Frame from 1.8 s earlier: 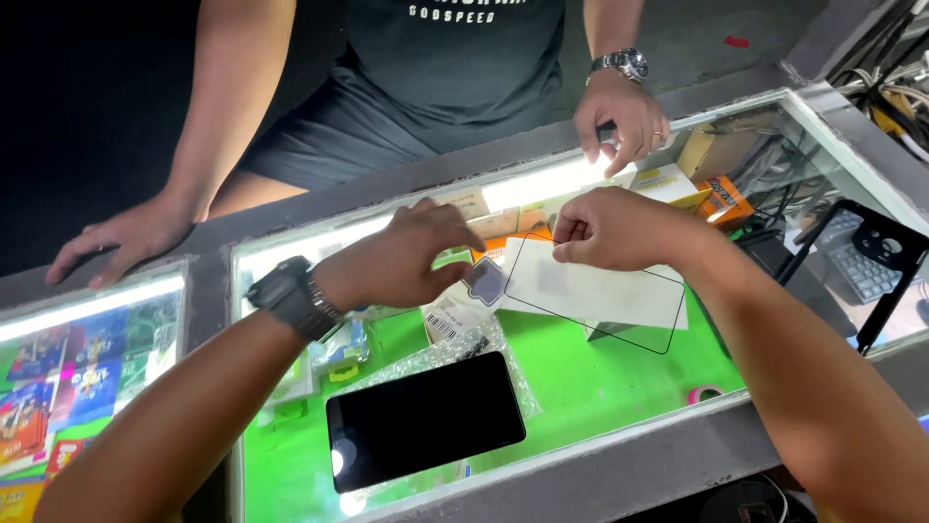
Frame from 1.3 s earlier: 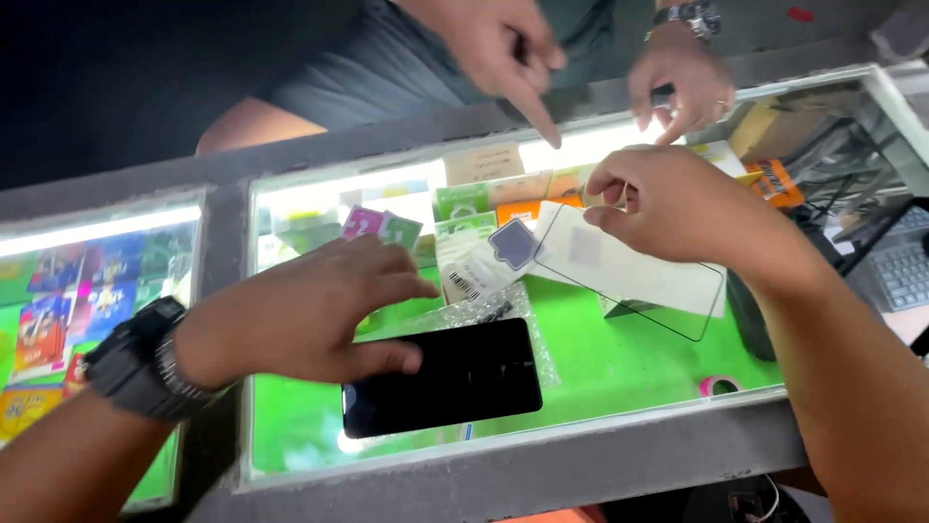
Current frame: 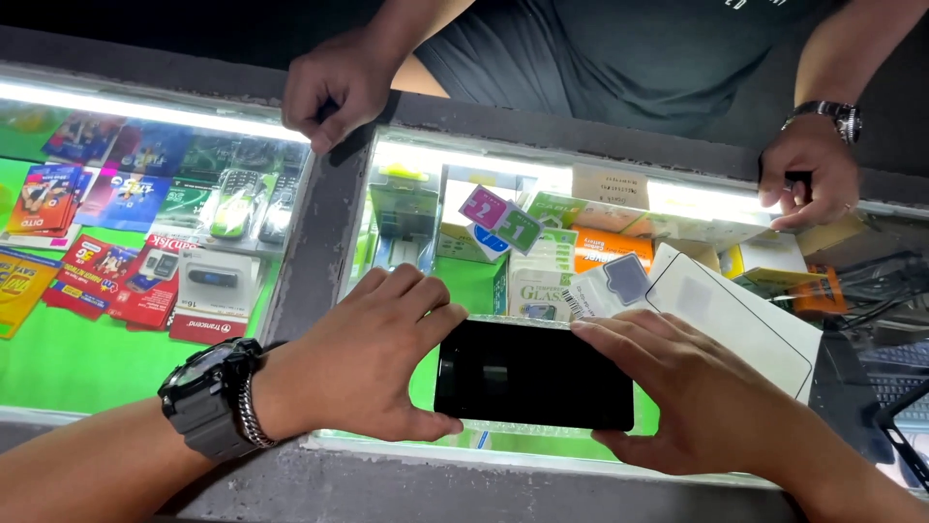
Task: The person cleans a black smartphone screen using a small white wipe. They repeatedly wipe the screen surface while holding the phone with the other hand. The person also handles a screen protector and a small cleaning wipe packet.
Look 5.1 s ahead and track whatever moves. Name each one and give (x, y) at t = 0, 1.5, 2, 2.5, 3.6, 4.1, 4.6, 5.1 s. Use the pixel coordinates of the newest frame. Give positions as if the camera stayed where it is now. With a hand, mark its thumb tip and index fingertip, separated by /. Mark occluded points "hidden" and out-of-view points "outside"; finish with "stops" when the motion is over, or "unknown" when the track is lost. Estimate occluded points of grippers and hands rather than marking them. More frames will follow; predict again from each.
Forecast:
pink and green wipe packet: (501, 218) (525, 225) (630, 266) (637, 286) (533, 222) (523, 225) (479, 216) (475, 223)
small white wipe: hidden hidden hidden hidden hidden (540, 216) (721, 296) hidden
left hand: (457, 432)/(458, 320) (542, 234)/(526, 218) (656, 291)/(641, 290) (622, 292)/(608, 317) (524, 210)/(518, 210) (530, 207)/(520, 219) (497, 264)/(497, 224) (447, 437)/(475, 314)
right hand: (596, 438)/(571, 333) (643, 333)/(653, 277) (696, 280)/(686, 273) (686, 304)/(662, 309) (543, 213)/(537, 204) (551, 213)/(543, 205) (726, 296)/(736, 294) outside

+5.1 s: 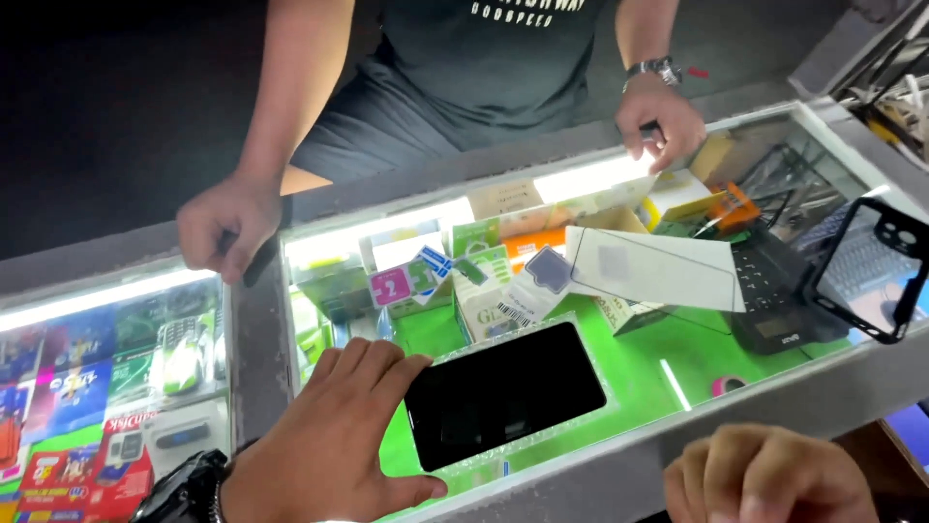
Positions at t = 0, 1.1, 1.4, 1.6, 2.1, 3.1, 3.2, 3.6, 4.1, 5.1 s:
small white wipe: hidden hidden (565, 399) (562, 384) (568, 395) (523, 418) (528, 357) (424, 414) (446, 396) (488, 360)
left hand: (446, 492)/(429, 365) (450, 483)/(422, 369) (454, 481)/(430, 366) (455, 481)/(426, 368) (439, 476)/(417, 370) (440, 469)/(413, 373) (437, 469)/(410, 377) (437, 477)/(413, 374) (434, 434)/(425, 383) (448, 476)/(427, 372)
right hand: outside (582, 428)/(583, 434) (565, 404)/(575, 406) (560, 408)/(570, 409) (570, 401)/(577, 397) (545, 394)/(540, 402) (533, 372)/(538, 373) (439, 400)/(439, 398) (418, 383)/(428, 389) (485, 356)/(508, 360)

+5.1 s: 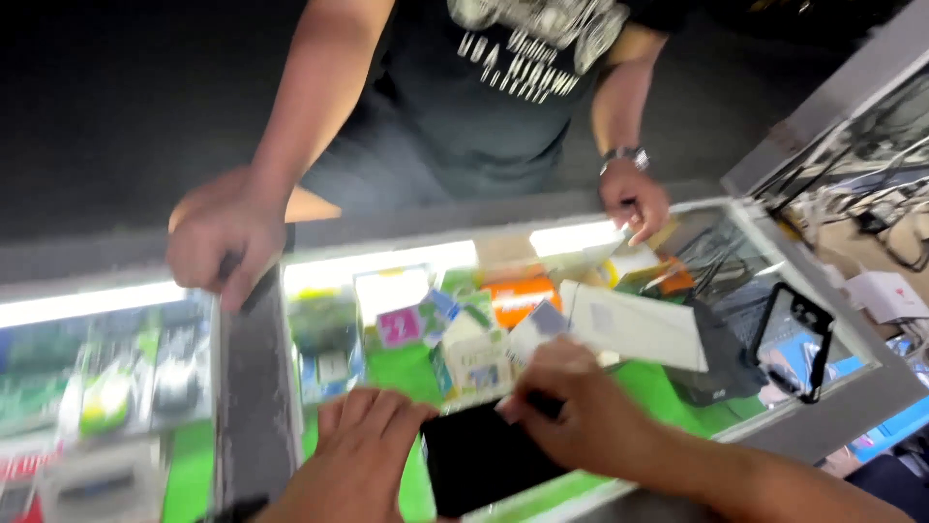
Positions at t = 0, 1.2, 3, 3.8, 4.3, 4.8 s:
small white wipe: (505, 405) (572, 395) hidden hidden hidden (458, 475)
left hand: outside/(432, 415) outside/(427, 422) outside/(425, 419) (423, 459)/(429, 423) outside/(434, 436) outside/(433, 423)
right hand: (501, 401)/(524, 406) (576, 398)/(587, 403) unknown

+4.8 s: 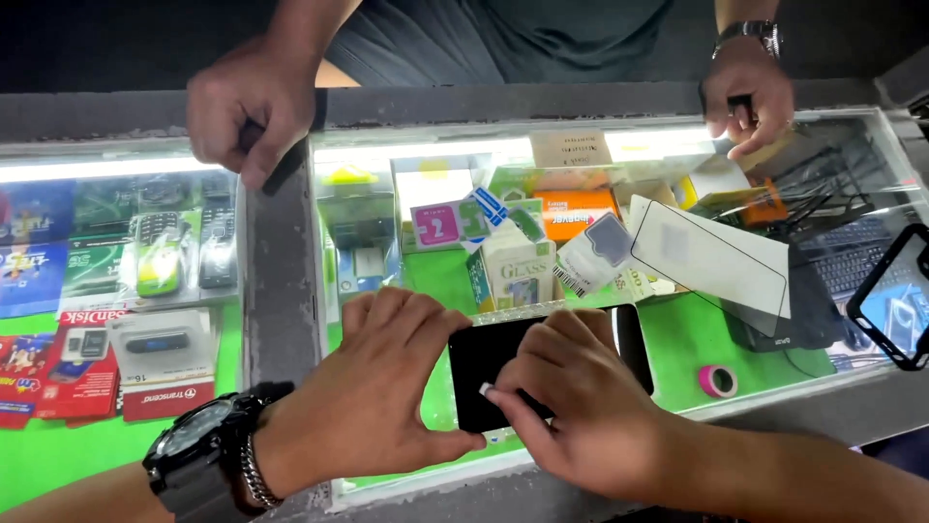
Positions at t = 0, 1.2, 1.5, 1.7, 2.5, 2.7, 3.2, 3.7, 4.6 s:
small white wipe: (486, 389) (556, 385) (579, 388) (588, 397) (653, 354) (662, 346) (602, 332) (588, 356) (467, 337)
left hand: (486, 448)/(465, 332) (487, 446)/(466, 334) (486, 447)/(466, 333) (482, 452)/(466, 331) (467, 456)/(456, 333) (482, 454)/(458, 323) (466, 430)/(457, 326) (471, 458)/(463, 335) (490, 466)/(470, 333)
right hand: (492, 392)/(510, 401) (570, 385)/(575, 405) (597, 390)/(592, 403) (598, 404)/(612, 411) (658, 355)/(667, 370) (668, 352)/(689, 361) (610, 341)/(622, 347) (597, 360)/(608, 370) (472, 339)/(485, 345)

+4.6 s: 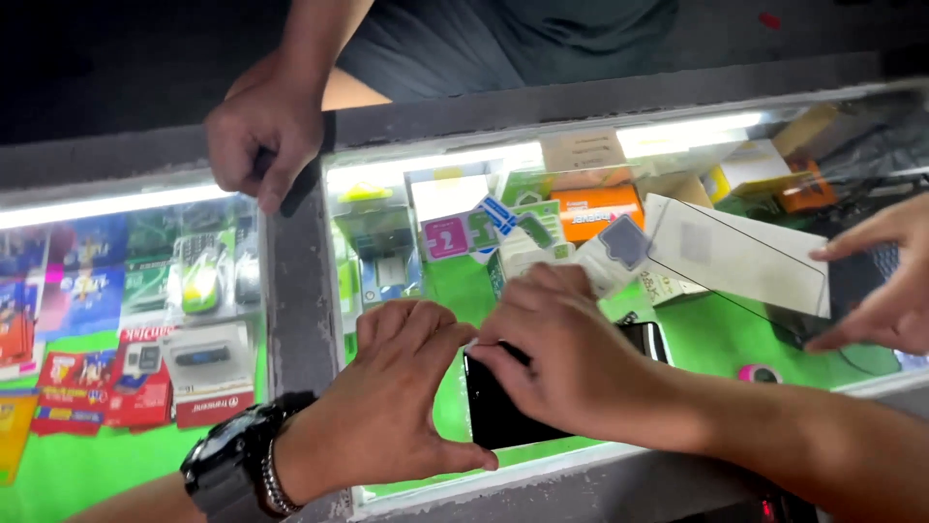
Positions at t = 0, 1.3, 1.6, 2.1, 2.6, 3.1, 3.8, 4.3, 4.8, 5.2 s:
pink and green wipe packet: (460, 234) (460, 234) (460, 234) (415, 232) (409, 284) (417, 324) (401, 297) (425, 297) (460, 271) (468, 254)
small white wipe: (469, 346) (516, 215) hidden hidden hidden hidden hidden hidden hidden hidden
small white wipe: hidden hidden hidden hidden hidden hidden hidden (434, 292) (586, 164) (652, 304)
blue and white sticker sheet: (496, 218) (496, 218) (496, 218) (496, 218) (496, 218) (496, 218) (469, 235) (476, 230) (484, 224) (484, 224)
left hand: (497, 471)/(475, 341) (497, 468)/(481, 338) (501, 462)/(481, 335) (378, 289)/(356, 278) (388, 292)/(389, 291) (415, 327)/(386, 348) (405, 304)/(398, 303) (430, 316)/(425, 300) (472, 266)/(467, 261) (532, 328)/(532, 287)
right hand: (473, 348)/(488, 353) (517, 207)/(519, 215) (483, 214)/(470, 192) (444, 251)/(458, 250) (440, 296)/(427, 268) (431, 318)/(439, 337) (466, 241)/(472, 230) (443, 292)/(435, 302) (597, 160)/(587, 142) (670, 293)/(661, 285)

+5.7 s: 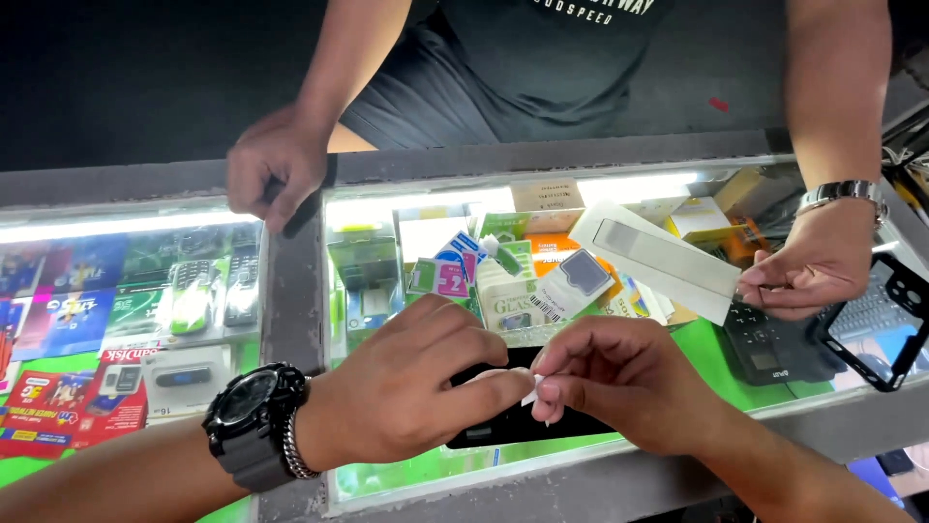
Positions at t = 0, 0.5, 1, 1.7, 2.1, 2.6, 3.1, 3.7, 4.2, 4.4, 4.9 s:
black smartphone: (523, 407) (523, 407) (523, 407) (529, 400) (526, 390) (527, 389) (511, 385) (538, 374) stops
small white wipe: (534, 392) (520, 381) (611, 355) (634, 394) (616, 376) (613, 373) (623, 361) (476, 431) (483, 367) (474, 356) (475, 383)
left hand: (503, 378)/(523, 377) (506, 380)/(495, 377) (513, 400)/(510, 372) (467, 461)/(469, 349) (476, 455)/(463, 354) (482, 445)/(471, 341) (421, 458)/(458, 342) (463, 437)/(478, 339) (459, 446)/(467, 346) (460, 445)/(466, 348) (464, 445)/(474, 343)
right hand: (548, 388)/(543, 376) (519, 393)/(519, 361) (638, 355)/(618, 355) (647, 398)/(637, 398) (626, 388)/(625, 389) (619, 389)/(616, 370) (602, 462)/(623, 367) outside/(468, 428) (484, 484)/(469, 366) (481, 465)/(466, 348) (496, 483)/(466, 373)

